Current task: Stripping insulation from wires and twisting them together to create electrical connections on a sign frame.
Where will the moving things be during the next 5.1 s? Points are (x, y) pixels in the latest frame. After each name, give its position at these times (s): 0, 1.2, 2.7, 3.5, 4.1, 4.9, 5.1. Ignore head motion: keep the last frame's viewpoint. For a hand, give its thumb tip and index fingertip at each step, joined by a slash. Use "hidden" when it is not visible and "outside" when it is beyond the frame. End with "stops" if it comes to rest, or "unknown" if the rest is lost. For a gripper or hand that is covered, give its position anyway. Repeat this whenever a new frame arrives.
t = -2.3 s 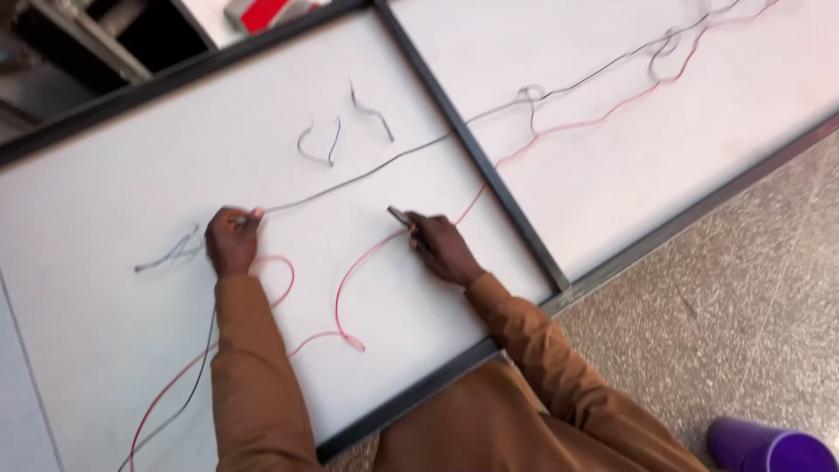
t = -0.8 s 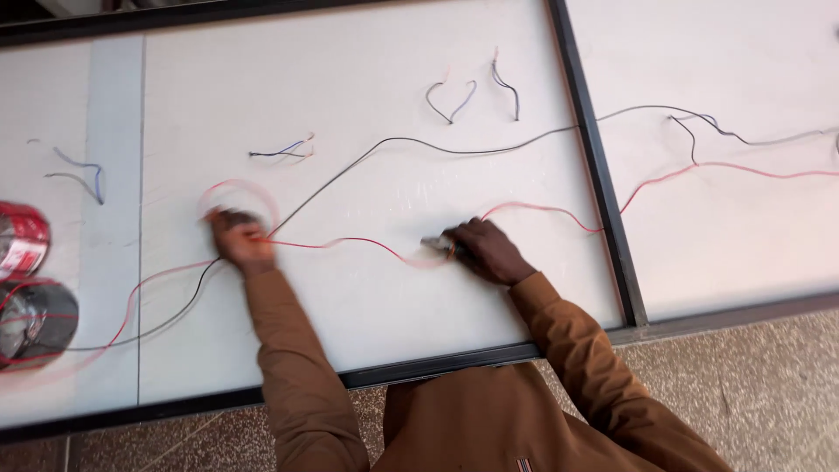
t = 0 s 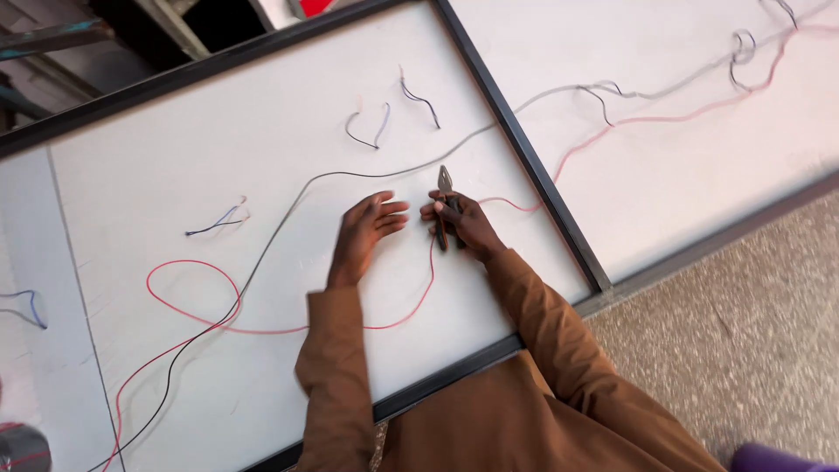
pliers with black and orange handles: (447, 206) (468, 193) (468, 190) (470, 193) (470, 194) (463, 177) (454, 185)
long black wire: (361, 174) (380, 143) (402, 120) (405, 152) (389, 165) (377, 163) (375, 158)
short blue and black wire pair: (421, 101) (421, 101) (421, 101) (441, 111) (439, 113) (425, 90) (425, 90)
left hand: (377, 198)/(391, 194) (393, 134)/(393, 130) (429, 112)/(430, 113) (440, 136)/(446, 147) (393, 155)/(405, 149) (381, 156)/(389, 152) (379, 149)/(389, 146)
right hand: (434, 204)/(429, 196) (460, 193)/(448, 180) (460, 193)/(450, 177) (461, 197)/(449, 182) (461, 198)/(450, 182) (462, 195)/(450, 166) (455, 199)/(441, 174)

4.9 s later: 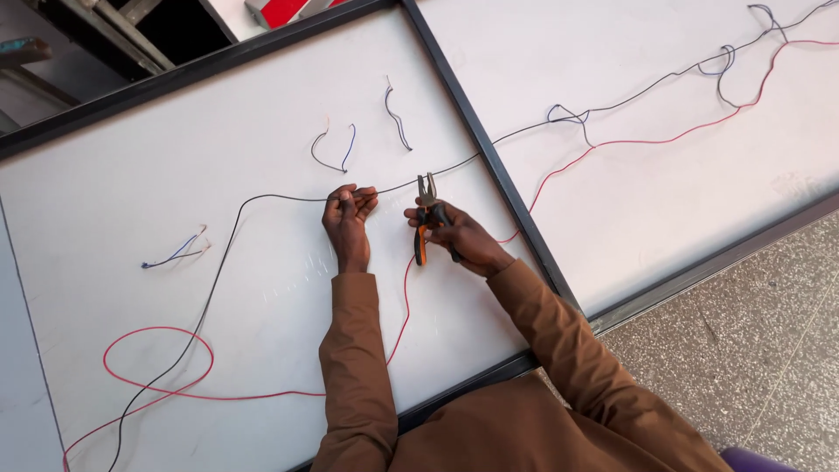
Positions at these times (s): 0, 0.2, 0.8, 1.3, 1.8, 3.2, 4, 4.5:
pliers with black and orange handles: (429, 216) (419, 229) (376, 219) (369, 207) (365, 202) (381, 197) (396, 196) (401, 211)
long black wire: (341, 198) (338, 193) (330, 186) (330, 188) (327, 186) (341, 168) (346, 174) (353, 186)
left hand: (344, 191)/(353, 186) (341, 184)/(353, 180) (333, 178)/(344, 174) (334, 180)/(344, 175) (333, 178)/(341, 172) (342, 165)/(352, 150) (344, 183)/(342, 183) (388, 181)/(391, 172)
right hand: (427, 236)/(416, 202) (421, 237)/(409, 208) (387, 220)/(380, 202) (381, 214)/(376, 198) (375, 208)/(373, 192) (387, 209)/(378, 194) (389, 200)/(384, 183) (395, 219)/(381, 198)

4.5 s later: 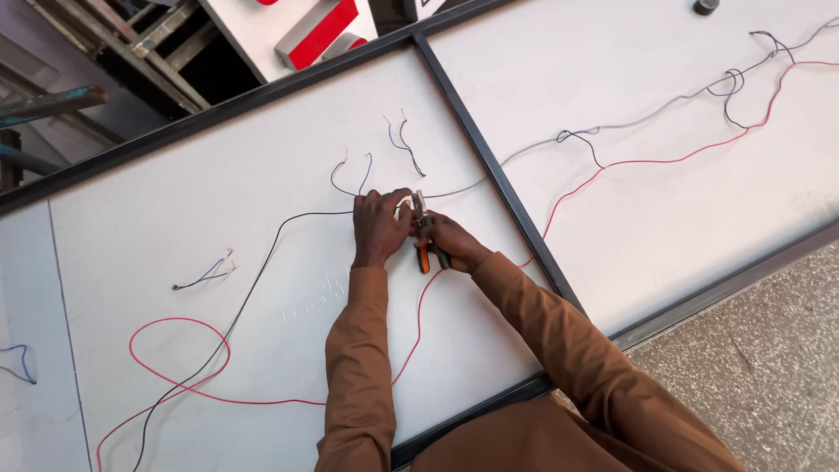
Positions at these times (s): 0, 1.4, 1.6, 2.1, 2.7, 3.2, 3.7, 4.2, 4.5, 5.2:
pliers with black and orange handles: (425, 228) (426, 272) stops
long black wire: (374, 208) (383, 210) (389, 222) (389, 228) (396, 238) stops
short blue and black wire pair: (408, 148) (429, 177) stops
left hand: (408, 204)/(410, 196) (416, 202)/(414, 207) (427, 219)/(423, 222) (423, 226)/(426, 223) (431, 245)/(434, 235) stops
right hand: (413, 241)/(401, 220) (431, 229)/(433, 229) (439, 238)/(437, 235) (431, 228)/(431, 235) (438, 251)/(431, 248) (439, 253)/(434, 254) (447, 234)/(439, 233) (442, 234)/(436, 233) (443, 236)/(436, 235) (437, 229)/(434, 232)

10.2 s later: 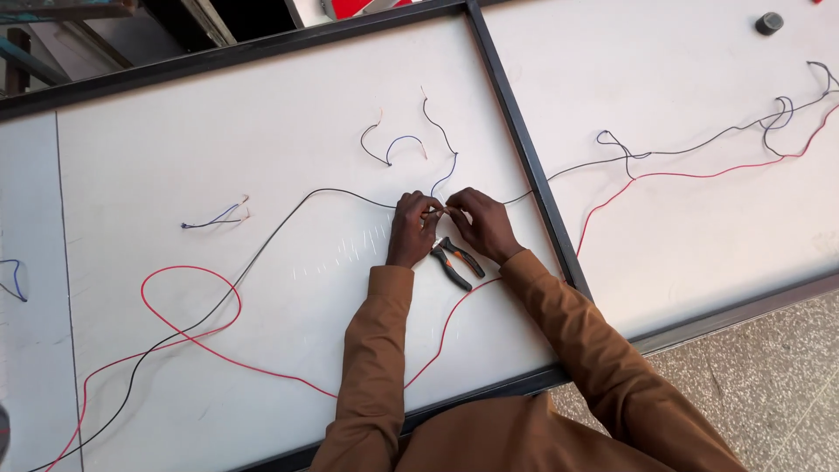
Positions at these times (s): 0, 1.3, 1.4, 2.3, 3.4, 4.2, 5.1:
left hand: (441, 212)/(441, 212) (445, 217)/(447, 217) (445, 219)/(448, 218) (446, 224)/(432, 222) (419, 220)/(404, 213) (397, 209)/(386, 187) (381, 201)/(380, 198)
right hand: (446, 208)/(448, 205) (456, 219)/(459, 220) (459, 220)/(460, 220) (453, 216)/(457, 217) (462, 207)/(465, 213) (469, 214)/(469, 204) (451, 231)/(456, 232)

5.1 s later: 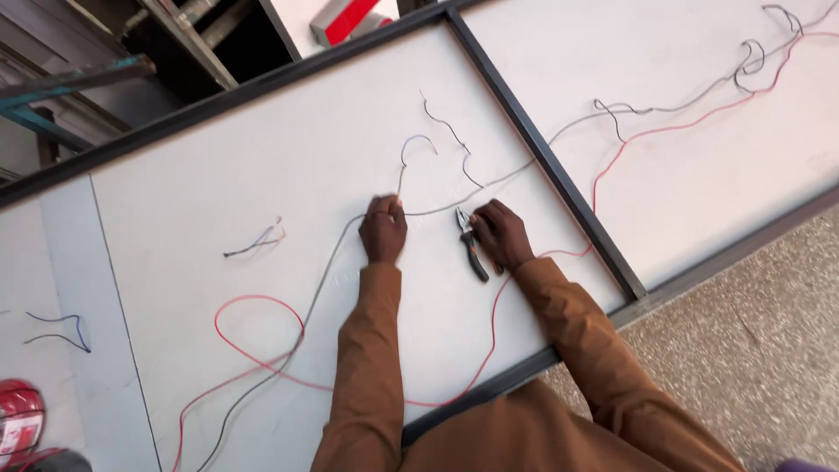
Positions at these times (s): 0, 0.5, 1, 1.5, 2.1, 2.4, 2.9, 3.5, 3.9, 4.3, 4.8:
pliers with black and orange handles: (469, 240) (466, 239) (468, 238) (472, 235) (439, 245) (443, 244) (433, 240) (393, 213) (396, 215) (401, 222) (435, 238)
long black wire: (417, 214) (417, 214) (412, 185) (395, 211) (376, 187) (364, 195) (363, 200) (360, 188) (365, 187) (370, 191) (373, 199)
short blue and black wire pair: (405, 163) (405, 168) (396, 156) (390, 169) (383, 174) (380, 167) stops
left hand: (397, 203)/(396, 201) (402, 225)/(405, 227) (427, 174)/(400, 138) (379, 207)/(390, 199) (368, 183)/(371, 188) (345, 194)/(346, 195) (343, 201)/(347, 202) (338, 191)/(339, 191) (334, 191)/(333, 189) (334, 190)/(332, 187) (338, 195)/(338, 193)
right hand: (469, 215)/(474, 217) (454, 255)/(464, 220) (455, 253)/(462, 220) (461, 246)/(472, 220) (432, 256)/(424, 240) (433, 253)/(425, 238) (423, 249)/(416, 235) (385, 224)/(386, 208) (387, 227)/(385, 214) (393, 228)/(392, 222) (427, 243)/(413, 216)

